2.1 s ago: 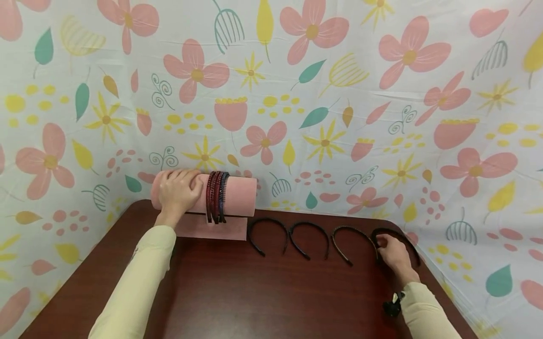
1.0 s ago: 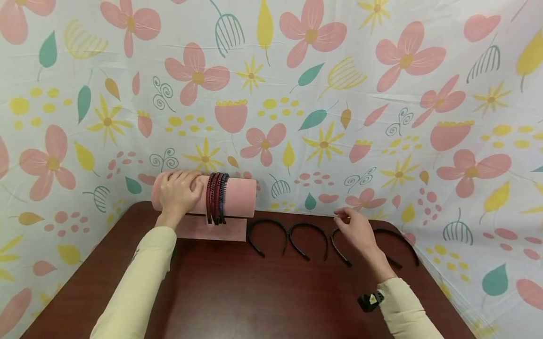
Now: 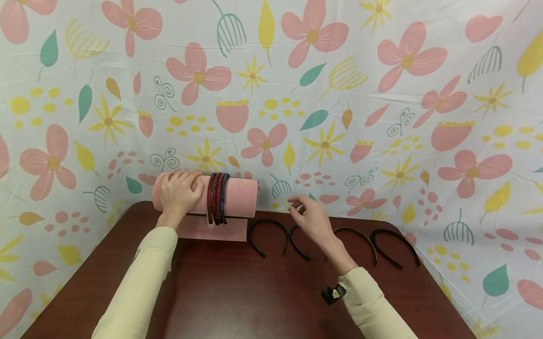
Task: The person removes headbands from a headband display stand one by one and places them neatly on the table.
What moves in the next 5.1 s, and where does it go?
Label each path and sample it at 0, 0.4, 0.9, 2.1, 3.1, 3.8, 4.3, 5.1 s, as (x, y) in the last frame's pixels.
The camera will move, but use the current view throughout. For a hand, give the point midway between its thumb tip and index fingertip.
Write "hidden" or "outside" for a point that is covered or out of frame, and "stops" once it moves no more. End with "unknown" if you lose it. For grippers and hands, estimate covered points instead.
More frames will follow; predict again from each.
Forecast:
blue-black toothed headband: (224, 197) (224, 197) (224, 197) (223, 194) (233, 193) (228, 195) (240, 194) (277, 207)
right hand: (297, 205) (275, 205) (250, 208) (231, 209) (251, 209) (240, 201) (254, 200) (273, 214)

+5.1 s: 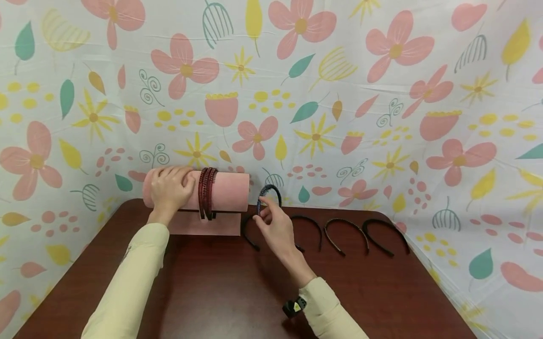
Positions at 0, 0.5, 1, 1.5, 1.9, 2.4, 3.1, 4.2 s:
blue-black toothed headband: (269, 201) (273, 239) (273, 256) (272, 267) stops
right hand: (265, 208) (267, 237) (258, 257) (254, 269) (253, 266) (251, 240) (226, 216) (217, 212)

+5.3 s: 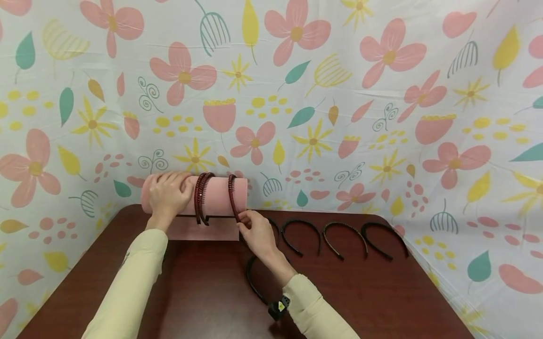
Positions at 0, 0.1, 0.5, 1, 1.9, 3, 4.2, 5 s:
dark brown toothed headband: (232, 196) (234, 196) (259, 196) (279, 206) (308, 240) (322, 272) stops
right hand: (246, 221) (250, 221) (265, 222) (286, 232) (315, 268) (326, 299) (316, 289) (282, 251)

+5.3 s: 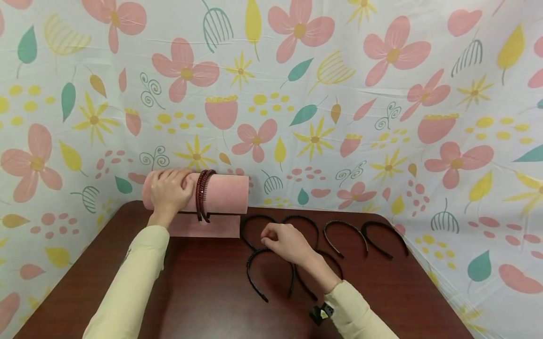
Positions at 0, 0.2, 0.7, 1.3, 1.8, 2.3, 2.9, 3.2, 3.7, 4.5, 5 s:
dark red toothed headband: (204, 194) (204, 194) (204, 194) (204, 194) (203, 194) (210, 193) (226, 192) (243, 193) (264, 197) (298, 221) (322, 234)
right hand: (271, 240) (262, 234) (236, 224) (216, 220) (212, 218) (225, 216) (241, 215) (251, 216) (272, 222) (306, 245) (330, 259)

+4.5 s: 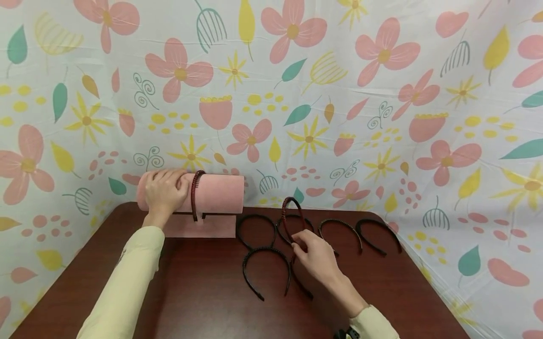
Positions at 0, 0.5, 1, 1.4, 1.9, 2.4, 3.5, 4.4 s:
dark red toothed headband: (293, 219) (317, 232) (340, 244) (357, 259) (365, 274) stops
right hand: (301, 243) (325, 256) (343, 270) (357, 280) (363, 293) (358, 286) (309, 253) (250, 226)

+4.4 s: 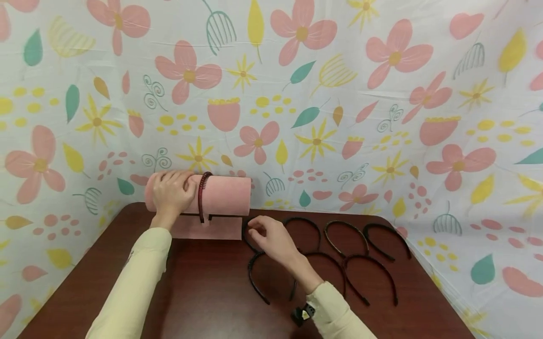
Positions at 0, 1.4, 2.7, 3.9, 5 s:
reddish-brown toothed headband: (201, 196) (201, 194) (228, 193) (285, 196) (347, 226)
right hand: (257, 229) (210, 218) (240, 216) (293, 222) (356, 253)

